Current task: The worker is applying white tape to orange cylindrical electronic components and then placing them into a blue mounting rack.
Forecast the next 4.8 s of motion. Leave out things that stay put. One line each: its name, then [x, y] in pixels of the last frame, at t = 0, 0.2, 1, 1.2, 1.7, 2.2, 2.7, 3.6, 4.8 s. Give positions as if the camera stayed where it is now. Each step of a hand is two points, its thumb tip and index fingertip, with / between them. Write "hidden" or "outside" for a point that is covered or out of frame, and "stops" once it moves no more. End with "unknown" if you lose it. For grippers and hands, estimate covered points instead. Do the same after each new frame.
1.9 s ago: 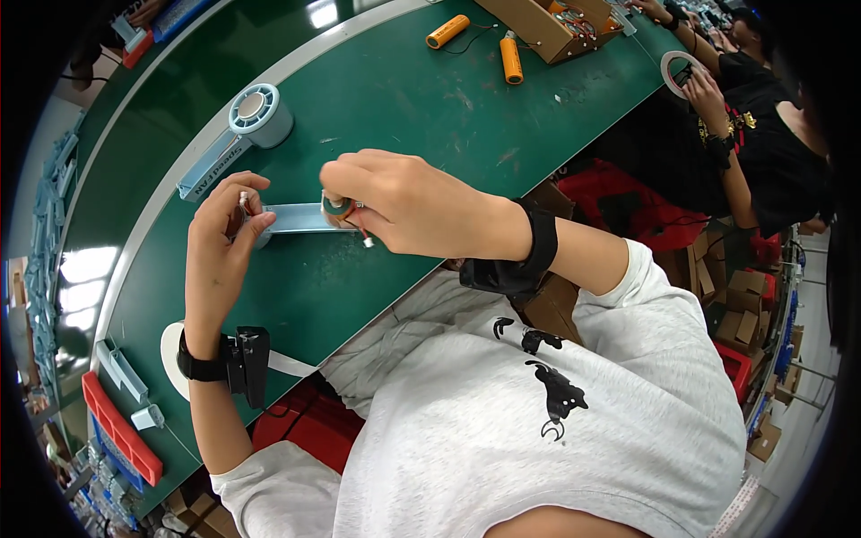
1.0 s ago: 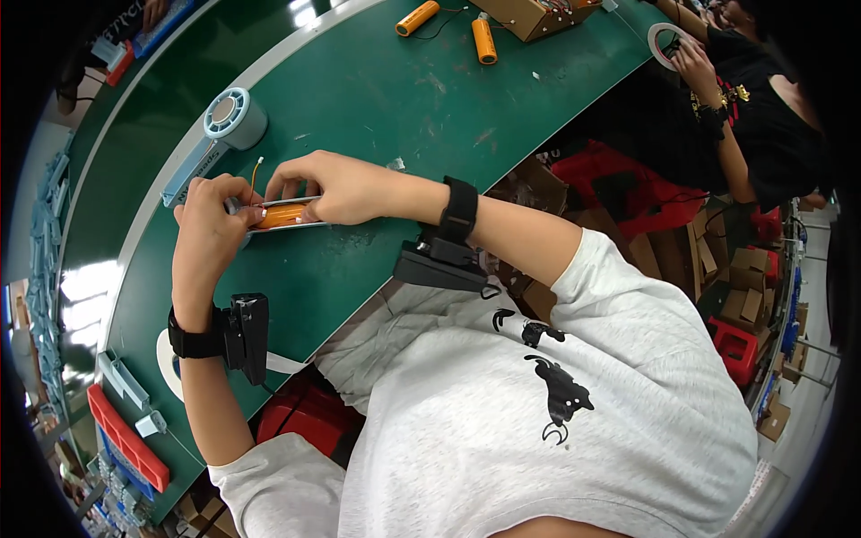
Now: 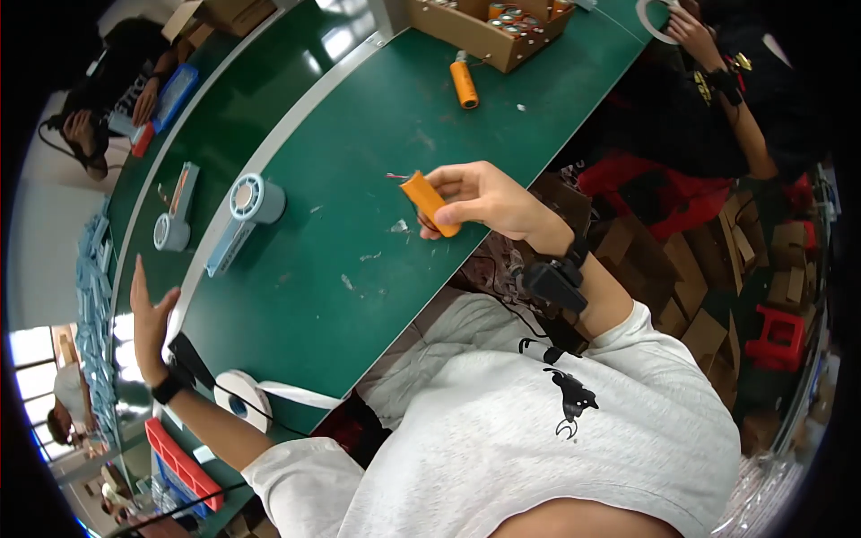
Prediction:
white tape roll: [242, 401] [237, 398] [185, 386] [202, 349] [242, 313] [258, 320] [245, 400] [233, 401] [233, 401]
light blue fan housing: [248, 215] [248, 215] [248, 215] [248, 215] [248, 215] [248, 215] [249, 210] [302, 300] [286, 306]
orange wired battery: [430, 203] [408, 269] [381, 345] [356, 291] [272, 283] [297, 235] [198, 246] [351, 277] [301, 303]
left hand: [175, 294]/[144, 265] [262, 425]/[239, 409] [238, 342]/[196, 355] [267, 322]/[216, 328] [319, 308]/[258, 304] [319, 305]/[269, 310] [287, 386]/[260, 389] [299, 312]/[298, 287] [287, 304]/[281, 276]
right hand: [436, 217]/[413, 191] [424, 277]/[399, 259] [377, 369]/[378, 351] [349, 299]/[346, 281] [273, 294]/[264, 253] [287, 214]/[279, 211] [207, 247]/[210, 235] [360, 282]/[334, 258] [331, 304]/[313, 303]

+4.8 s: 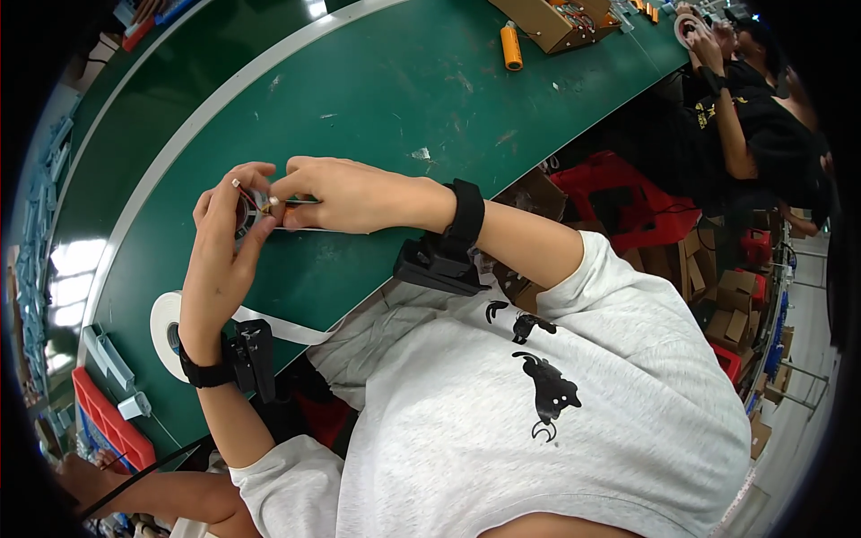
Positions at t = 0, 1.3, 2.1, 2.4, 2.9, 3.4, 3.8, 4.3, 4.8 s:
white tape roll: [175, 335] hidden [179, 355] [182, 333] [177, 319] [183, 316] [183, 316] [183, 316] [186, 307]
light blue fan housing: [262, 215] [188, 74] outside stops
orange wired battery: [287, 211] [196, 60] outside stops
light blue fan housing: hidden hidden hidden hidden [158, 188] [158, 188] [183, 167] [279, 115] [279, 115]
light blue fan housing: hidden hidden hidden hidden [151, 152] [151, 152] [157, 145] [233, 125] [233, 125]
orange wired battery: hidden hidden hidden hidden [579, 91] [576, 94] [574, 97] [522, 107] [317, 281]
orange wired battery: hidden hidden hidden hidden [423, 8] [401, 16] stops
left hand: [265, 211]/[268, 174] [171, 112]/[160, 95] [180, 351]/[142, 321] [223, 332]/[170, 320] [214, 319]/[165, 308] [191, 287]/[125, 244] [182, 207]/[159, 163] [242, 212]/[158, 214] [222, 323]/[184, 315]
right hand: [312, 227]/[291, 221] [546, 12]/[551, 4] [524, 9]/[533, 5] outside [397, 22]/[415, 16] [548, 97]/[557, 100] [563, 85]/[575, 84] [524, 98]/[499, 85] [297, 312]/[284, 298]

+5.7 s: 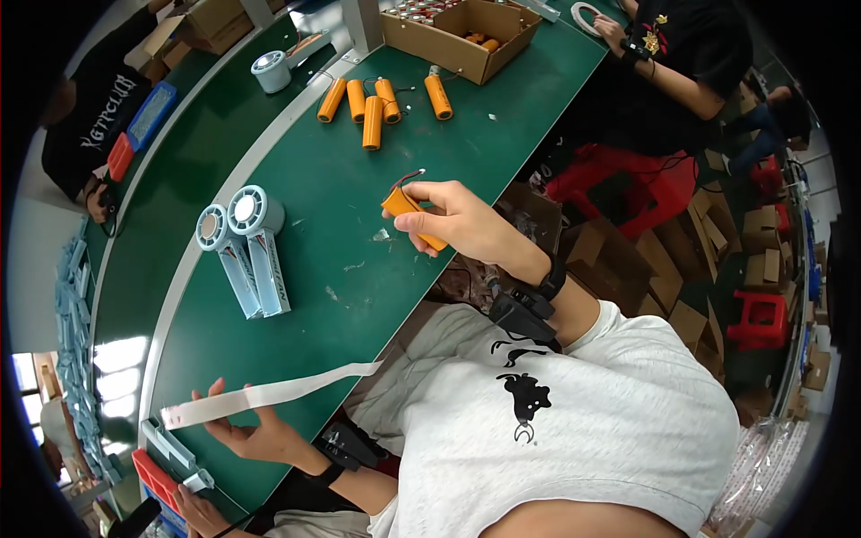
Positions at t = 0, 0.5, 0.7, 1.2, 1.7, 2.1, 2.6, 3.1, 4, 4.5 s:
white tape roll: [209, 409] [258, 332] [262, 332] [263, 342] [210, 360] [241, 373] stops
light blue fan housing: [260, 234] [260, 234] [260, 234] [260, 234] [276, 261] [301, 297] [320, 286] [318, 285] [311, 290] [187, 163]
orange wired battery: [414, 219] [286, 289] [287, 255] [281, 261] [325, 329] [404, 277] [376, 264] [349, 269] [330, 277] [206, 139]
left hand: [251, 378]/[208, 382] [323, 341]/[266, 331] [321, 334]/[268, 331] [330, 341]/[283, 340] [249, 363]/[230, 369] [285, 349]/[279, 334] [320, 308]/[317, 293] [314, 293]/[308, 290] [311, 304]/[298, 274] [176, 192]/[166, 168]
right hand: [391, 242]/[387, 231] [289, 303]/[278, 265] [285, 272]/[281, 248] [271, 214]/[267, 214] [354, 326]/[340, 318] [415, 297]/[377, 264] [382, 264]/[362, 239] [364, 270]/[351, 268] [343, 270]/[321, 261] [334, 116]/[335, 110]

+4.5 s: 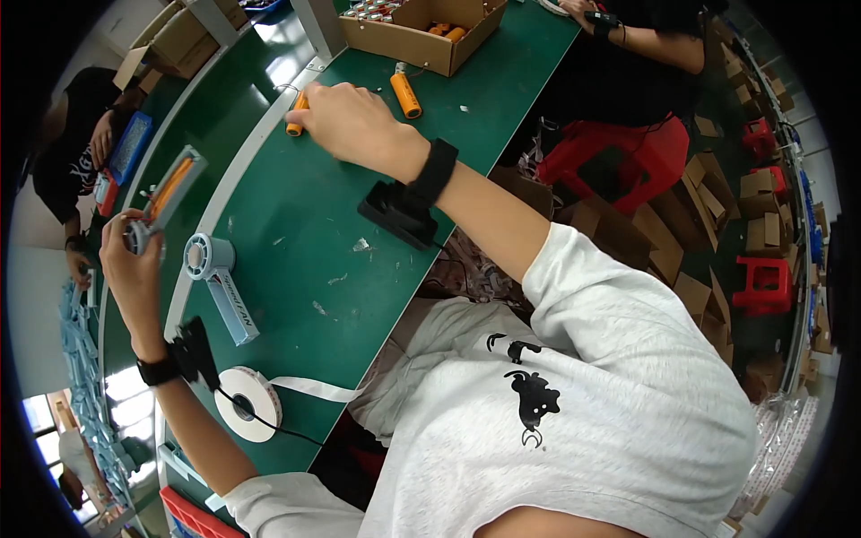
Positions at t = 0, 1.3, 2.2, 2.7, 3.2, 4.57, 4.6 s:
white tape roll: [248, 403] [218, 424] [237, 398] [244, 394] [253, 441] [248, 451] [248, 451]
light blue fan housing: [157, 213] [263, 58] stops
light blue fan housing: [218, 273] [218, 273] [218, 273] [218, 273] [227, 297] [273, 349] [274, 350]
orange wired battery: [170, 187] [159, 221] [159, 221] [159, 221] [159, 221] hidden hidden
orange wired battery: hidden [334, 353] [257, 333] [247, 338] [279, 377] [303, 344] [303, 344]
left hand: [154, 240]/[140, 219] [262, 388]/[228, 412] [286, 373]/[245, 385] [299, 372]/[255, 384] [259, 437]/[240, 437] [275, 346]/[270, 339] [276, 348]/[270, 338]
right hand: [286, 141]/[288, 134] [329, 386]/[339, 376] [249, 331]/[243, 319] [228, 309]/[227, 301] [307, 362]/[293, 365] [314, 342]/[293, 336] [313, 342]/[294, 335]

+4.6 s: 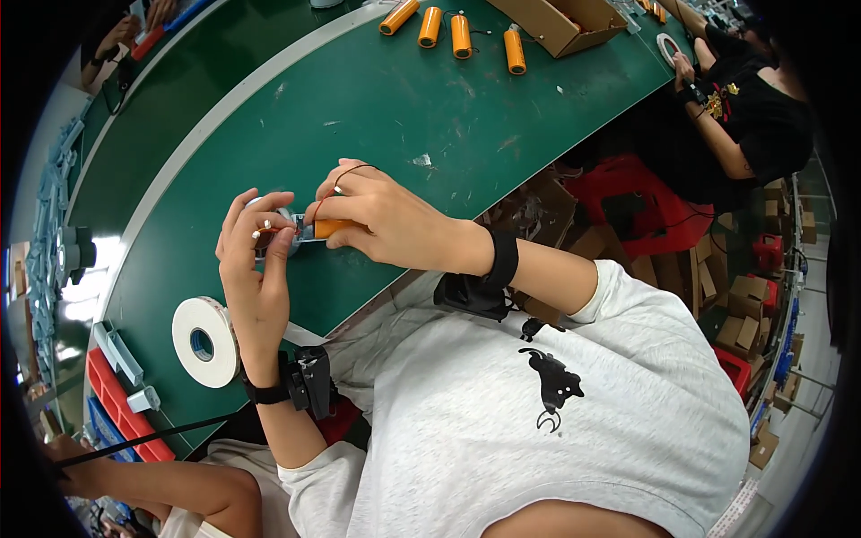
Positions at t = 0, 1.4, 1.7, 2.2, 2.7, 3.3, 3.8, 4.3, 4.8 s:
white tape roll: [206, 342] [211, 334] [207, 343] [199, 280] [172, 224] [245, 197] [246, 181] [270, 177] [196, 289]
light blue fan housing: [287, 227] [208, 55] [219, 47] outside stops
orange wired battery: [332, 229] hidden hidden outside stops
orange wired battery: [460, 35] [460, 35] [460, 35] [466, 25] [369, 211] [329, 170] [344, 140] [344, 135] outside
left hand: [290, 226]/[287, 213] [200, 316]/[162, 309] [242, 347]/[207, 337] [246, 297]/[204, 276] [239, 206]/[177, 204] [302, 233]/[251, 208] [314, 207]/[247, 201] [326, 210]/[269, 190] [251, 288]/[220, 283]
right hand: [333, 237]/[315, 220] [235, 83]/[225, 62] [249, 48]/[252, 41] [454, 41]/[464, 35] [337, 242]/[345, 225] [315, 167]/[309, 137] [329, 112]/[316, 111] [339, 98]/[315, 107] outside

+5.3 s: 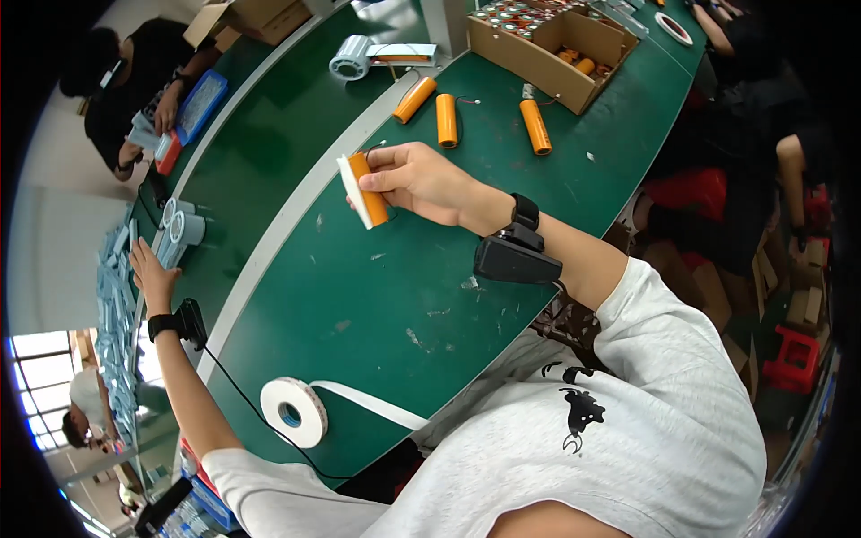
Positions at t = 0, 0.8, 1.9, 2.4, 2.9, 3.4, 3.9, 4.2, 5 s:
orange wired battery: [366, 188] [356, 231] [448, 361] [419, 347] [415, 338] [430, 333] [431, 328] [403, 274] [263, 209]
orange wired battery: [445, 120] [445, 120] [445, 120] [445, 120] [445, 120] [445, 120] [445, 120] [445, 120] [472, 241]
light blue fan housing: [182, 234] [274, 344] [395, 365] [397, 384] [387, 372] [399, 354] [402, 339] [376, 297] [252, 236]
light blue fan housing: [171, 215] [231, 329] [281, 344] stops
left hand: [169, 275]/[142, 240] [288, 326]/[226, 330] [378, 343]/[376, 324] [372, 338]/[365, 332] [386, 334]/[377, 312] [396, 332]/[386, 312] [396, 339]/[385, 318] [336, 318]/[322, 281] [303, 430]/[271, 416]
right hand: [357, 179]/[343, 174] [348, 214]/[330, 202] [437, 340]/[413, 329] [419, 325]/[407, 322] [428, 319]/[402, 314] [444, 313]/[417, 305] [441, 323]/[420, 311] [458, 161]/[458, 150] [455, 264]/[464, 245]

